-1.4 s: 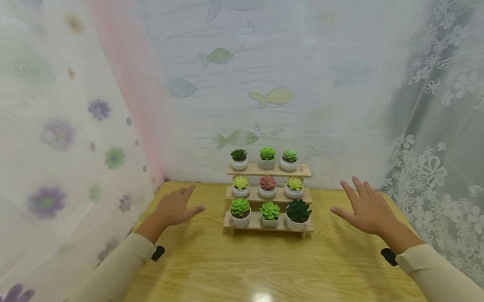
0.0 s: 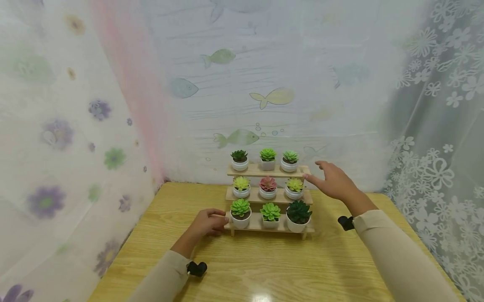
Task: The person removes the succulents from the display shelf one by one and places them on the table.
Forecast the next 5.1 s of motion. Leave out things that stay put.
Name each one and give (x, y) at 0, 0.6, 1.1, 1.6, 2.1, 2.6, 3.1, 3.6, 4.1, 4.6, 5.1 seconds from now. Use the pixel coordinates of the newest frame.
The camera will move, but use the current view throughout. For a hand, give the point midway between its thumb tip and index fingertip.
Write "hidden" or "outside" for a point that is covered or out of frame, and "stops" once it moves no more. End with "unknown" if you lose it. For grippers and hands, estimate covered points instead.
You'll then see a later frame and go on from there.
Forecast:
pale mint succulent in round white pot: (290, 162) (290, 162) (290, 161) (290, 161) (290, 160) (288, 158) (281, 164) (272, 178) (262, 199) (249, 218) (236, 239)
right hand: (307, 169) (296, 164) (290, 161) (289, 162) (289, 161) (288, 159) (281, 164) (272, 180) (261, 201) (250, 219) (234, 241)

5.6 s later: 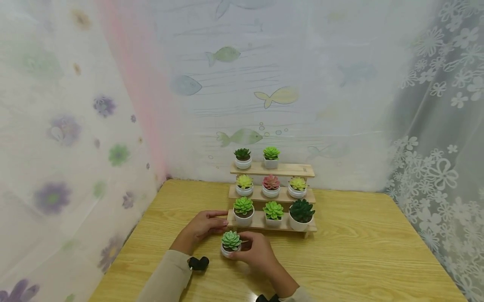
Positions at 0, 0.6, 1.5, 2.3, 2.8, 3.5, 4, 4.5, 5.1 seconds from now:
right hand: (229, 245) (226, 245) (226, 245) (227, 243) (233, 240) (243, 215) (250, 196) (261, 176) (270, 158)

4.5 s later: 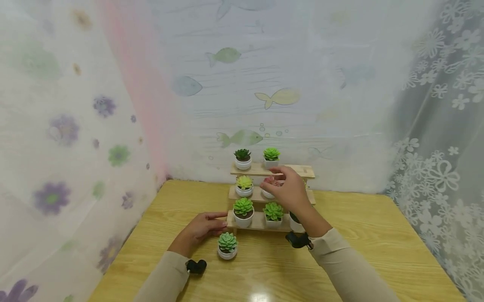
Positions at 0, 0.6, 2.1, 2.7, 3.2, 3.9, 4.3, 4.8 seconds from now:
bright green succulent in square white pot: (271, 158) (271, 158) (272, 157) (269, 159) (270, 159) (276, 159) (277, 163) (277, 169)
right hand: (262, 176) (270, 159) (270, 160) (269, 159) (267, 162) (274, 162) (274, 166) (275, 169)

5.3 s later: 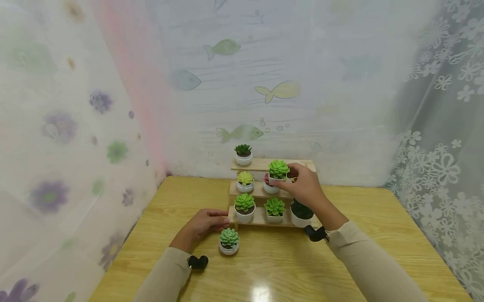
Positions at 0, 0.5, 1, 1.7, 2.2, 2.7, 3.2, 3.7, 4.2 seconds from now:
bright green succulent in square white pot: (278, 173) (275, 183) (270, 197) (270, 220) (267, 232) (264, 240) (261, 245) (258, 249) (255, 250)
right hand: (277, 174) (272, 185) (268, 199) (268, 221) (265, 232) (263, 240) (259, 247) (255, 251) (253, 254)

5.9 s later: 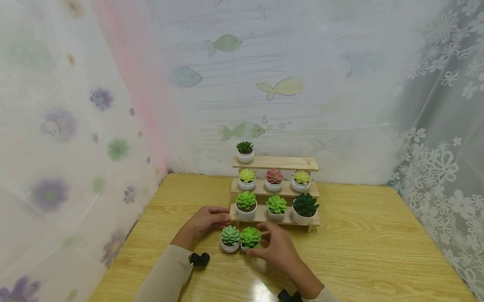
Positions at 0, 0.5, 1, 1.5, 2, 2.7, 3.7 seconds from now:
right hand: (249, 238) (251, 228) (253, 215) (256, 204) (258, 192) (257, 172) (249, 155)

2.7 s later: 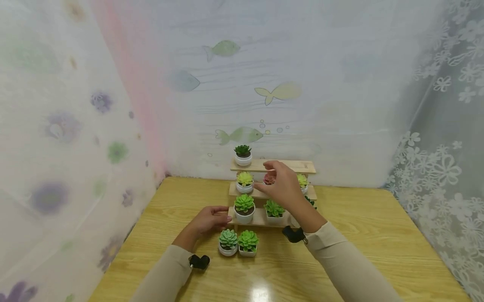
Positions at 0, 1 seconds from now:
right hand: (255, 174) (247, 158)

